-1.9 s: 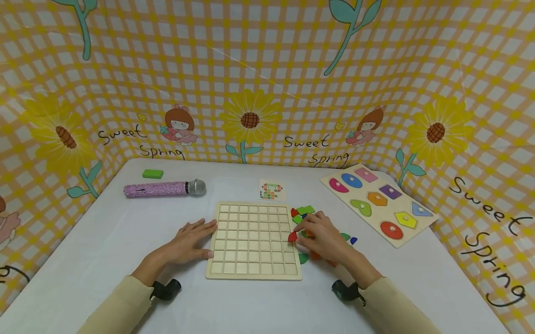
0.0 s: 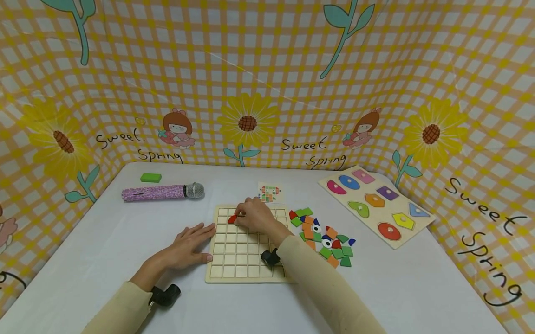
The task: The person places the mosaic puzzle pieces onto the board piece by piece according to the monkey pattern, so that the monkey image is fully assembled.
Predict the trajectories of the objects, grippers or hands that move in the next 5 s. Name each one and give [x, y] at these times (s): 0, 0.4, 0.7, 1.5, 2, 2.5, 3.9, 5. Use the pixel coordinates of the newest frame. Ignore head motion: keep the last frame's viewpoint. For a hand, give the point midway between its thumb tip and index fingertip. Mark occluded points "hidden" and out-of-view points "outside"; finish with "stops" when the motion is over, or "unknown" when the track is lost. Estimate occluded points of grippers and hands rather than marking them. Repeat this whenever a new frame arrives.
green square tile: [307, 212] [307, 212] [307, 212] [307, 212] [307, 212] [308, 212] [247, 216] [242, 219]
right hand: [250, 218] [250, 219] [254, 216] [319, 207] [322, 210] [322, 210] [264, 215] [258, 218]

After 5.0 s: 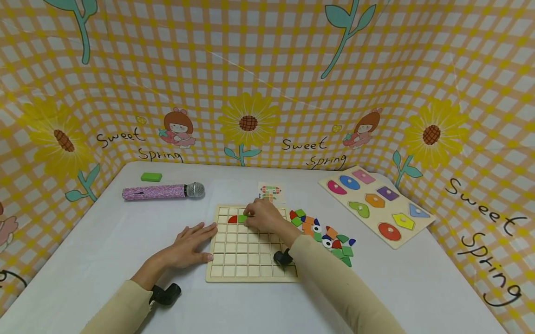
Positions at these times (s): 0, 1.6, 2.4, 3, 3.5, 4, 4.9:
green square tile: [301, 212] [301, 212] [300, 213] [289, 209] [263, 216] [254, 218] [252, 219]
right hand: [259, 218] [318, 208] [315, 212] [305, 208] [278, 214] [270, 216] [272, 214]

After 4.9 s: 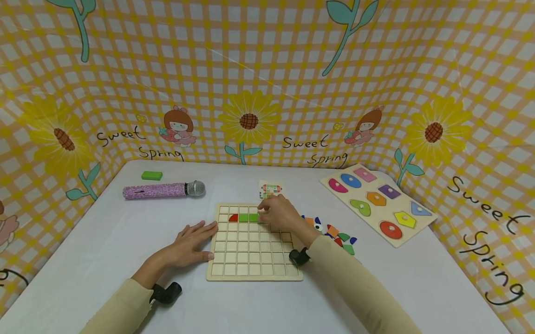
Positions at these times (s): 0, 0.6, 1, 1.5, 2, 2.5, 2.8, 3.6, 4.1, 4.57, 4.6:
green square tile: [297, 222] [297, 222] [297, 222] [297, 223] [298, 223] [299, 224] [297, 222] [266, 217] stops
right hand: [272, 213] [301, 212] [310, 219] [310, 223] [309, 224] [313, 223] [311, 221] [282, 217] [279, 217] [291, 208] [293, 207]

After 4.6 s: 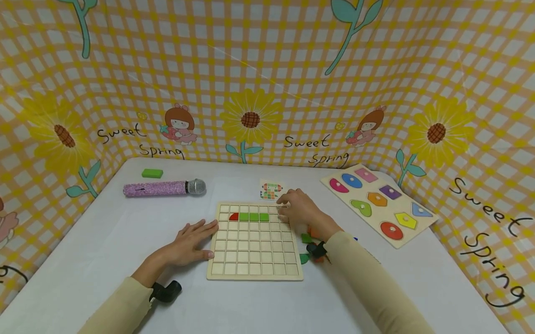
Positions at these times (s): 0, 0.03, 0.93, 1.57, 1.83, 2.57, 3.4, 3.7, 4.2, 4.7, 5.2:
red quarter-circle tile: hidden hidden [295, 214] [298, 218] [297, 218] [284, 216] [274, 216] stops
right hand: [292, 207] [293, 207] [309, 209] [310, 217] [309, 218] [296, 216] [286, 216] [286, 217] [293, 213] [326, 211] [338, 217]

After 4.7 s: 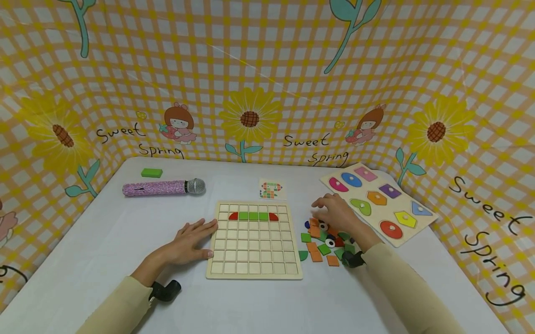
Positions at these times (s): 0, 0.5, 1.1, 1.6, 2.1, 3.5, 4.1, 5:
blue semicircle tile: [320, 219] [320, 219] [321, 220] [322, 219] [293, 217] [224, 224] stops
right hand: [325, 210] [337, 216] [335, 220] [334, 219] [307, 217] [240, 224] stops

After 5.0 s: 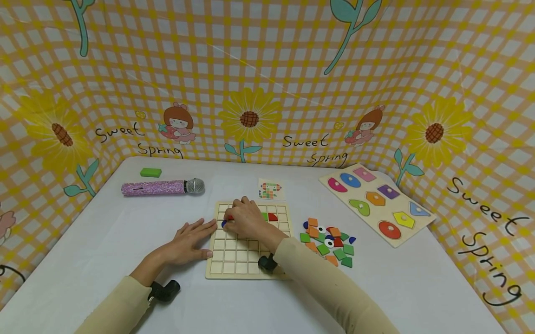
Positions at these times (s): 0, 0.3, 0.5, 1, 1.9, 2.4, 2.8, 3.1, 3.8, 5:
orange square tile: [313, 232] [313, 232] [313, 232] [313, 232] [313, 231] [313, 231] [292, 228] [259, 225] [233, 223] [231, 224]
right hand: [239, 223] [240, 223] [241, 222] [281, 218] [328, 232] [329, 231] [307, 228] [276, 224] [250, 222] [248, 222]

